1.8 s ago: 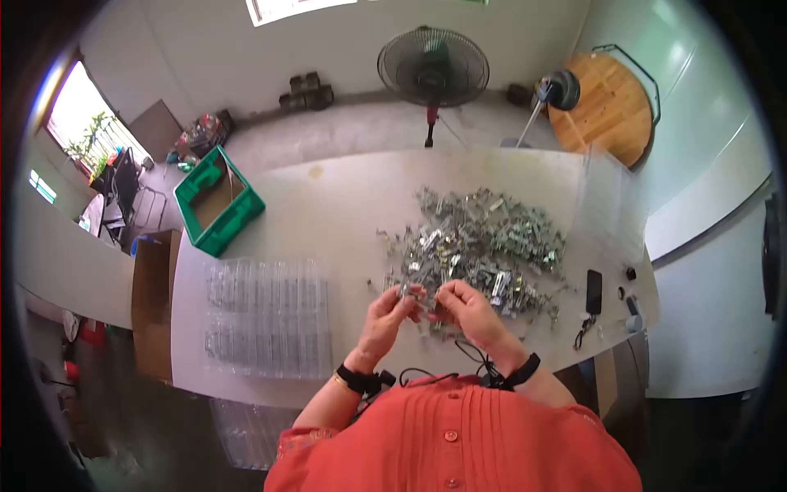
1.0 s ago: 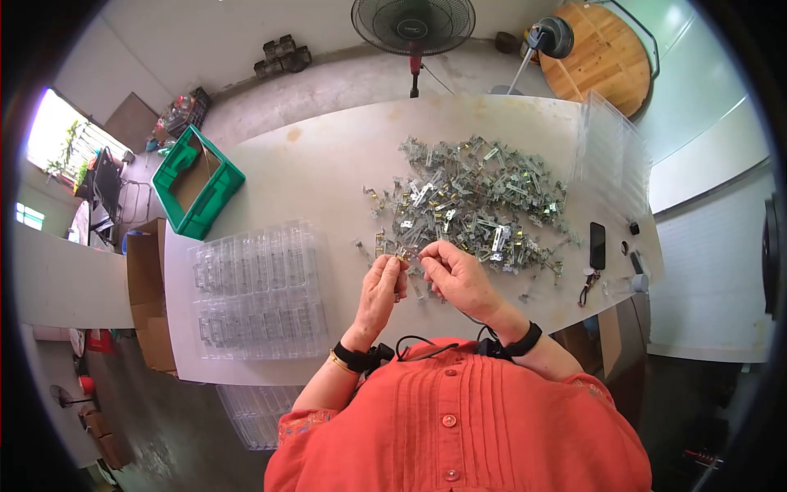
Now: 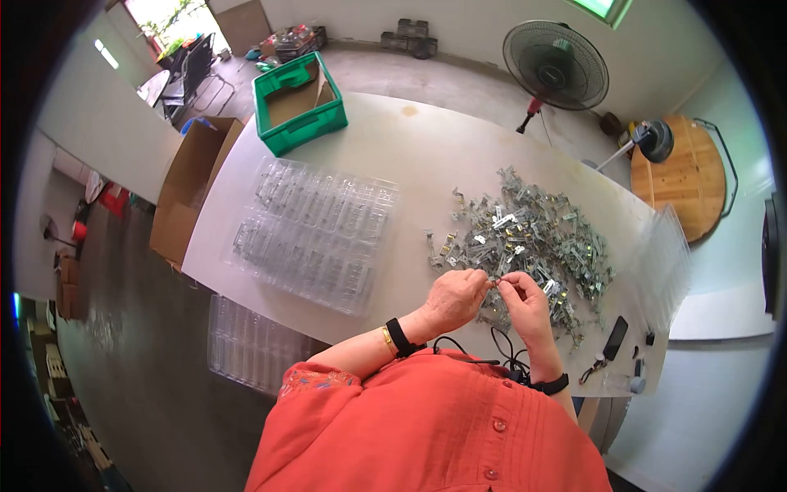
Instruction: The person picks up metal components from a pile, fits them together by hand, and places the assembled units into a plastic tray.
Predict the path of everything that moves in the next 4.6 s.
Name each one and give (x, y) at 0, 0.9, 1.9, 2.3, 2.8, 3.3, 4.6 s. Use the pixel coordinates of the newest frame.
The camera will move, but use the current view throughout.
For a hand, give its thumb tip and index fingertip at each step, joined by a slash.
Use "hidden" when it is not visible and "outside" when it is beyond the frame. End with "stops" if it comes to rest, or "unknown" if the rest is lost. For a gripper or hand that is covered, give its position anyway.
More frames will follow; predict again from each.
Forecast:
small metal bracket: (492, 282) (483, 265) (494, 294) (501, 297) (509, 292) (495, 284) (490, 289)
left hand: (488, 285)/(480, 285) (480, 260)/(482, 274) (494, 296)/(490, 294) (497, 305)/(492, 296) (499, 300)/(495, 292) (497, 292)/(501, 289) (490, 297)/(487, 289)
right hand: (503, 283)/(501, 281) (512, 275)/(505, 272) (507, 287)/(502, 287) (509, 285)/(506, 285) (526, 278)/(522, 280) (540, 273)/(537, 272) (524, 283)/(522, 283)

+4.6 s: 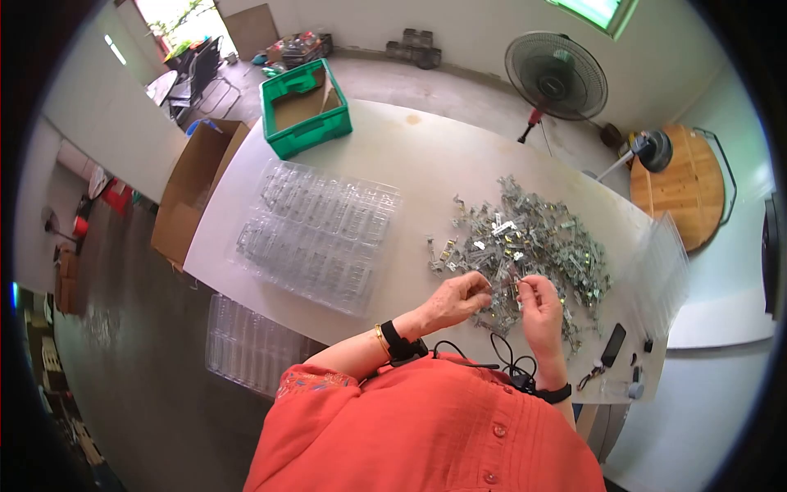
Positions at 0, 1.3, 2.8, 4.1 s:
small metal bracket: (489, 290) (337, 211) (267, 250) hidden
left hand: (489, 299)/(486, 291) (337, 217)/(334, 213) (282, 256)/(277, 255) (434, 252)/(423, 257)
right hand: (522, 285)/(520, 284) (507, 286)/(503, 284) (483, 292)/(477, 290) (532, 288)/(527, 287)

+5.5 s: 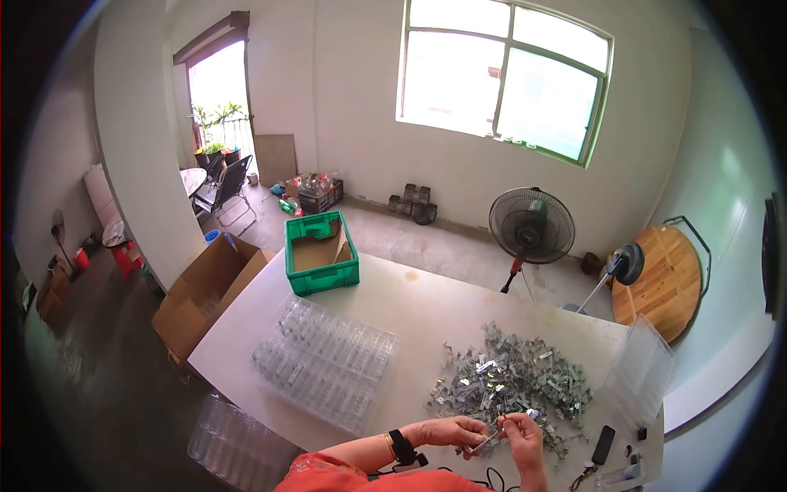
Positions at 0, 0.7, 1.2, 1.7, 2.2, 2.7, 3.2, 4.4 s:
small metal bracket: (486, 440) (508, 425) (496, 404) (470, 378) (467, 377) (486, 394) (503, 402) (474, 388)
left hand: (486, 437)/(481, 446) (502, 420)/(507, 428) (498, 410)/(494, 402) (467, 366)/(471, 377) (461, 365)/(464, 376) (484, 389)/(480, 394) (505, 405)/(495, 407) (473, 380)/(474, 392)
right hand: (506, 422)/(504, 419) (517, 399)/(514, 398) (502, 387)/(501, 387) (487, 377)/(485, 376) (480, 373)/(480, 372) (495, 391)/(492, 386) (510, 401)/(510, 397) (490, 387)/(488, 389)

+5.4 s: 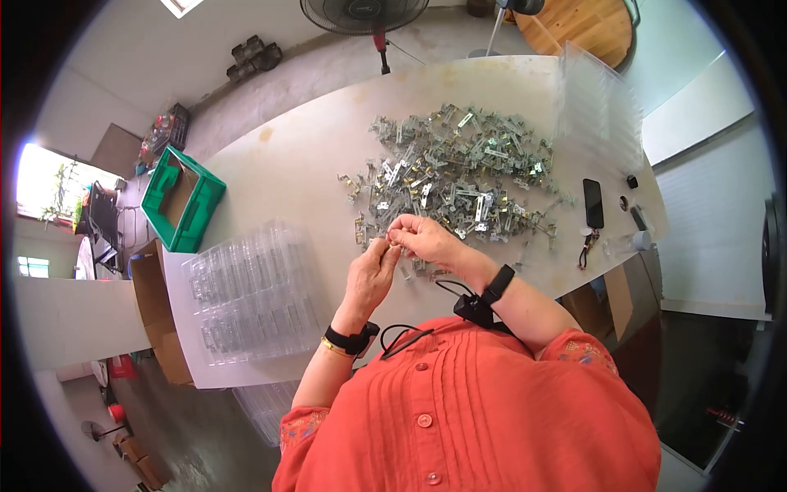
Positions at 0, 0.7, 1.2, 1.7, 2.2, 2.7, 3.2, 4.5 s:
small metal bracket: (391, 242) (399, 244) (389, 236) (376, 250) (384, 254) (391, 257) (398, 254) (391, 254)
left hand: (395, 249)/(389, 252) (401, 252)/(390, 251) (391, 245)/(377, 232) (368, 243)/(377, 243) (381, 251)/(388, 244) (391, 256)/(394, 249) (408, 259)/(401, 253) (393, 256)/(386, 252)
right hand: (391, 233)/(389, 238) (402, 235)/(402, 239) (404, 226)/(403, 230) (389, 253)/(387, 250) (394, 245)/(396, 245) (394, 246)/(397, 245) (405, 249)/(404, 248) (400, 244)/(398, 243)

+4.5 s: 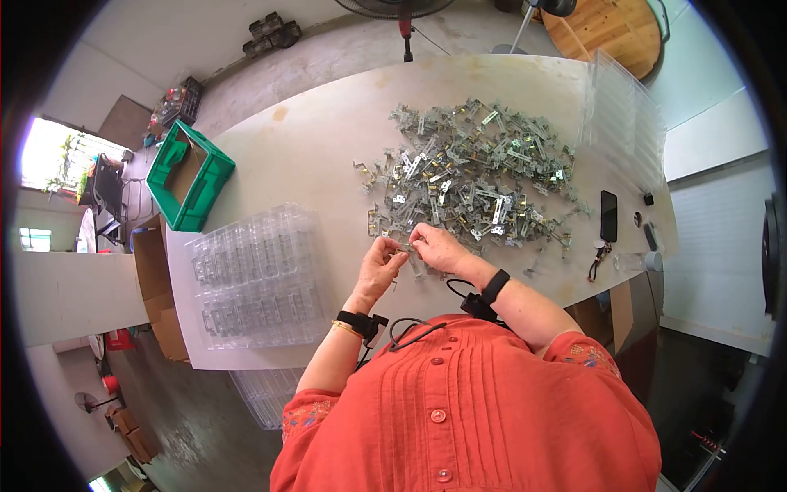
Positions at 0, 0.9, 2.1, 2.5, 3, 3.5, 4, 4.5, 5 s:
small metal bracket: (405, 251) (424, 255) (438, 248) (416, 251) (408, 246) (421, 250) (447, 250) (432, 243) (233, 223)
left hand: (407, 254)/(400, 248) (431, 267)/(415, 242) (432, 256)/(438, 259) (408, 245)/(409, 242) (405, 251)/(404, 247) (415, 255)/(414, 252) (444, 264)/(443, 258) (428, 261)/(421, 254) (240, 241)/(238, 241)
right hand: (415, 242)/(413, 240) (429, 250)/(426, 254) (440, 227)/(441, 231) (429, 233)/(431, 232) (416, 245)/(418, 244) (441, 243)/(442, 242) (454, 234)/(452, 237) (459, 236)/(457, 235) (422, 261)/(421, 261)

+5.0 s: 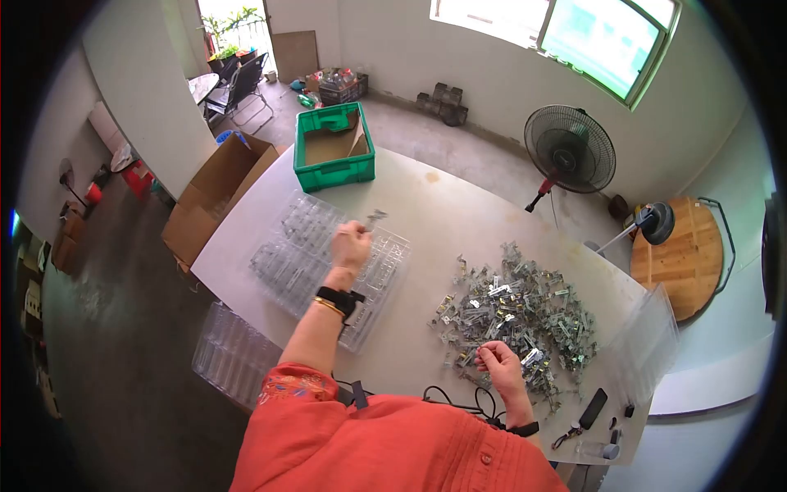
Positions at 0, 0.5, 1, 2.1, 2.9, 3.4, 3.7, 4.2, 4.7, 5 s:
small metal bracket: (373, 219) (307, 228) (322, 226) hidden hidden hidden hidden hidden hidden hidden
small metal bracket: (444, 307) (444, 307) (444, 307) (448, 301) (443, 307) (460, 333) (453, 343) (437, 345) (448, 353) (453, 358)
left hand: (366, 234)/(362, 232) (320, 238)/(318, 234) (321, 236)/(322, 231) (450, 296)/(440, 294) (449, 304)/(445, 304) (467, 318)/(465, 321) (460, 337)/(459, 338) (444, 338)/(443, 340) (440, 353)/(439, 349) (447, 355)/(443, 352)
right hand: (484, 349)/(482, 349) (468, 345)/(464, 346) (462, 348)/(459, 348) (490, 354)/(487, 353) (518, 353)/(513, 354) (503, 336)/(499, 339) (478, 338)/(475, 340) (464, 342)/(462, 344) (454, 352)/(452, 352) (456, 352)/(457, 354)

